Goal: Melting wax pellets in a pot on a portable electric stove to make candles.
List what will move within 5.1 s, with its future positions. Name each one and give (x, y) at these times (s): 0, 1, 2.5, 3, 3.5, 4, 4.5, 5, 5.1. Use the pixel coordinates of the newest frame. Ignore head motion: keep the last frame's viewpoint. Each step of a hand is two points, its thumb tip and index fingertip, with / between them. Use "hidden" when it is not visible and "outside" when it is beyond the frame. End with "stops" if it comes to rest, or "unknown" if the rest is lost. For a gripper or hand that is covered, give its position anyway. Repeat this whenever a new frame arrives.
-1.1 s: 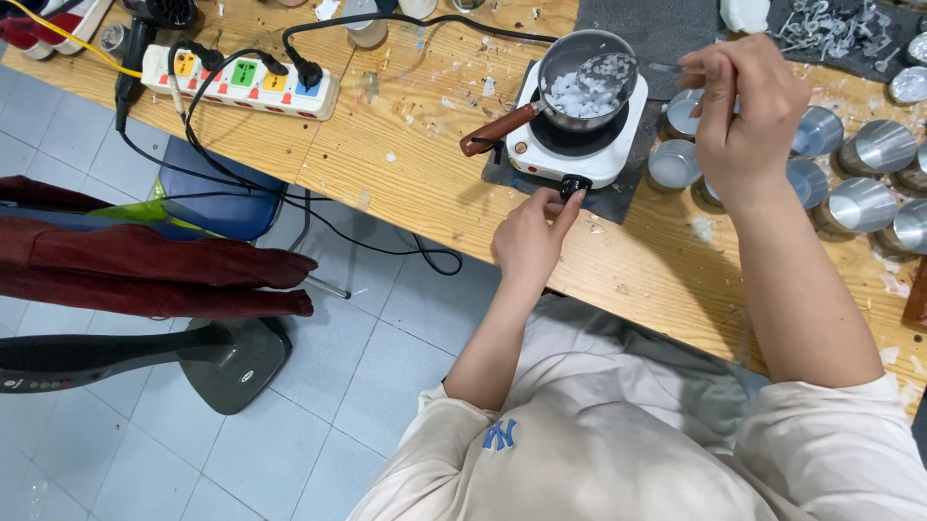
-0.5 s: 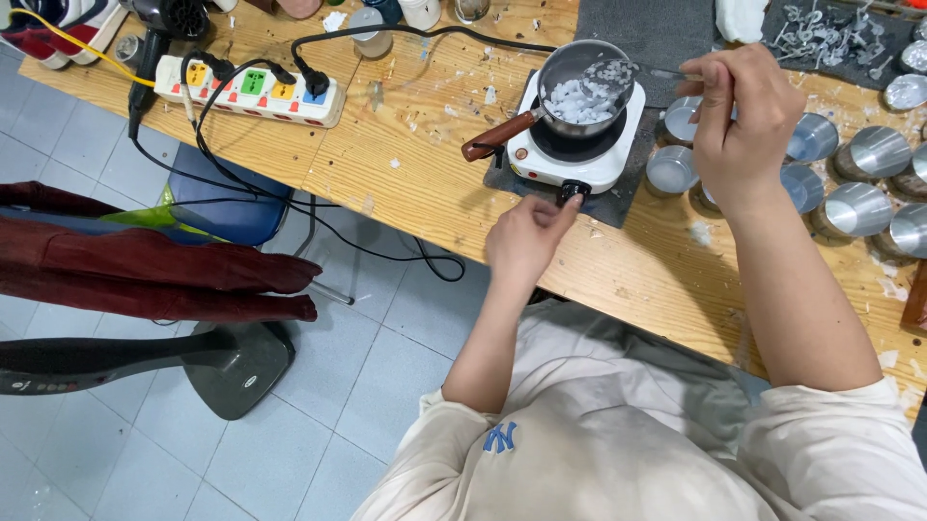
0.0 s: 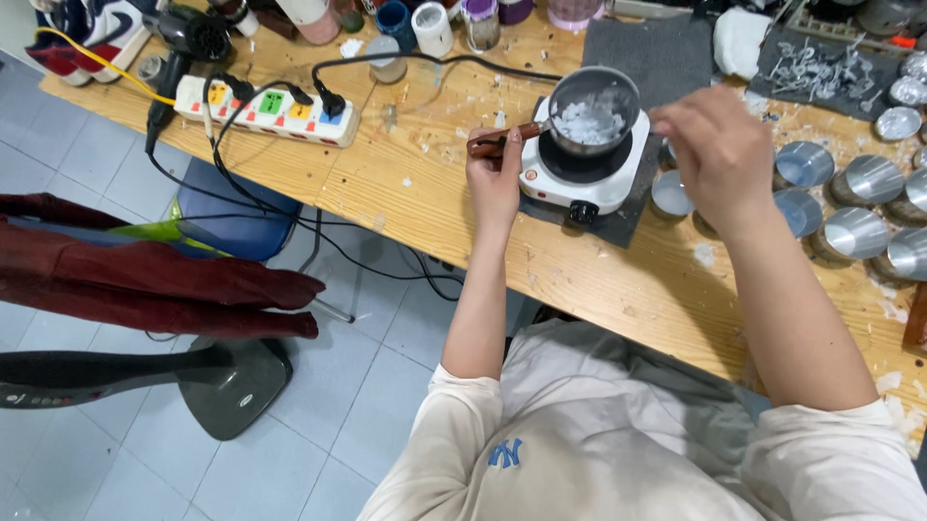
metal spoon: (637, 109) (601, 115) (630, 92) (636, 92) (593, 91) (644, 95) (620, 120) (627, 122) (628, 118)
left hand: (510, 131)/(509, 134) (496, 99)/(507, 132) (500, 107)/(504, 137) stops
right hand: (661, 111)/(664, 122) (615, 133)/(616, 126) (635, 98)/(643, 99) (651, 88)/(673, 93) (613, 88)/(618, 82) (689, 42)/(672, 89) (626, 142)/(641, 137) (637, 136)/(654, 136) (638, 134)/(653, 132)

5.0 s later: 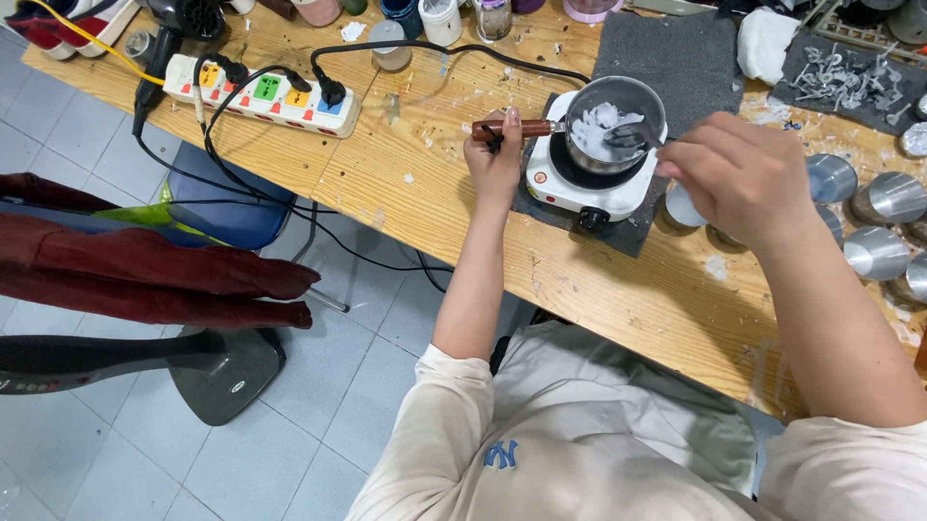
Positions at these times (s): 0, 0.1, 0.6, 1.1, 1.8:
metal spoon: (647, 139) (649, 134) (651, 124) (634, 129) (658, 112)
right hand: (658, 155)/(676, 156) (658, 152)/(675, 151) (667, 120)/(677, 129) (641, 129)/(661, 137) (667, 119)/(680, 126)

